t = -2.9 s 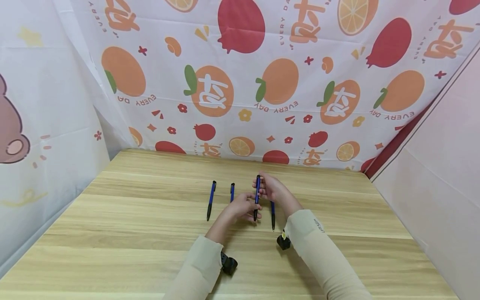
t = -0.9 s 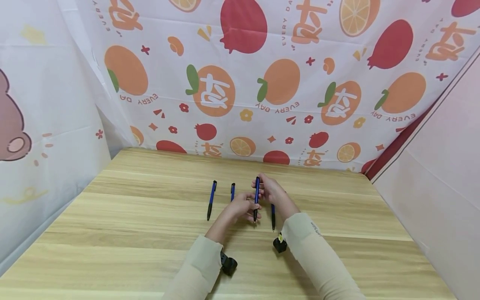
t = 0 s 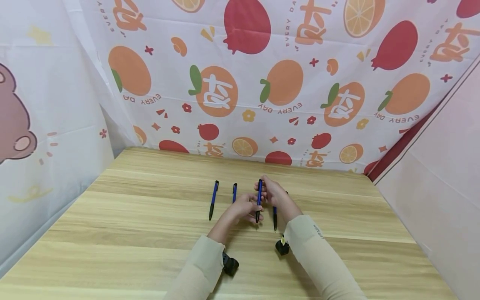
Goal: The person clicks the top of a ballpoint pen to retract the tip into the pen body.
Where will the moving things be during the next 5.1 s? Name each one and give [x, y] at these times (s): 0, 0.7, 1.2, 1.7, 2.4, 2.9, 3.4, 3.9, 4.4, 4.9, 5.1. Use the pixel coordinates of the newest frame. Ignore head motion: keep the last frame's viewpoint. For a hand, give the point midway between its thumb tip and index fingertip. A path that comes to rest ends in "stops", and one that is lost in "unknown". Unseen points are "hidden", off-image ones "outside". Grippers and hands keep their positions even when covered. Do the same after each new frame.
left hand: [249, 206] [249, 207] [248, 206] [248, 206] [249, 209] [245, 206] [245, 207] [254, 202] [265, 208] [266, 210] [266, 204]
right hand: [245, 182] [247, 182] [246, 182] [245, 184] [245, 188] [245, 192] [244, 190] [260, 184] [264, 192] stops

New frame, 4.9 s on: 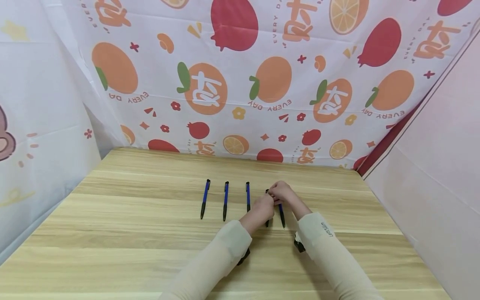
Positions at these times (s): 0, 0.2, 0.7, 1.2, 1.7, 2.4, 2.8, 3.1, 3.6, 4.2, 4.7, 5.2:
blue and black ballpoint pen: [267, 208] [268, 204] [270, 195] stops
left hand: [258, 208] [258, 201] [257, 197] [260, 198] stops
right hand: [255, 192] [254, 191] [256, 182] [256, 180] stops

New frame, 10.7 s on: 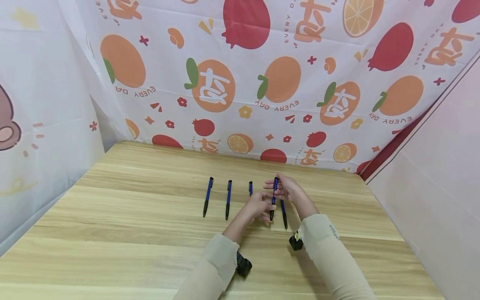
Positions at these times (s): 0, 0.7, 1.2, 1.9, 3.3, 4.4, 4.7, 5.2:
left hand: [263, 203] [264, 206] [262, 206] [258, 209] [268, 200] [274, 204] [273, 205] [277, 213]
right hand: [259, 178] [258, 179] [258, 185] [256, 187] [268, 183] [273, 195] stops

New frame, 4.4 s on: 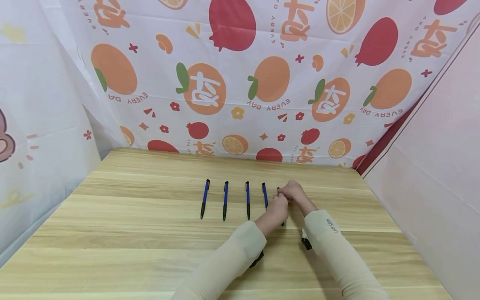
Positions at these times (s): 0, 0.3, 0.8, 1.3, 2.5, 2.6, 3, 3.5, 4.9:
blue and black ballpoint pen: [281, 208] [281, 207] [283, 203] stops
right hand: [269, 194] [269, 195] [269, 192] [268, 183] stops

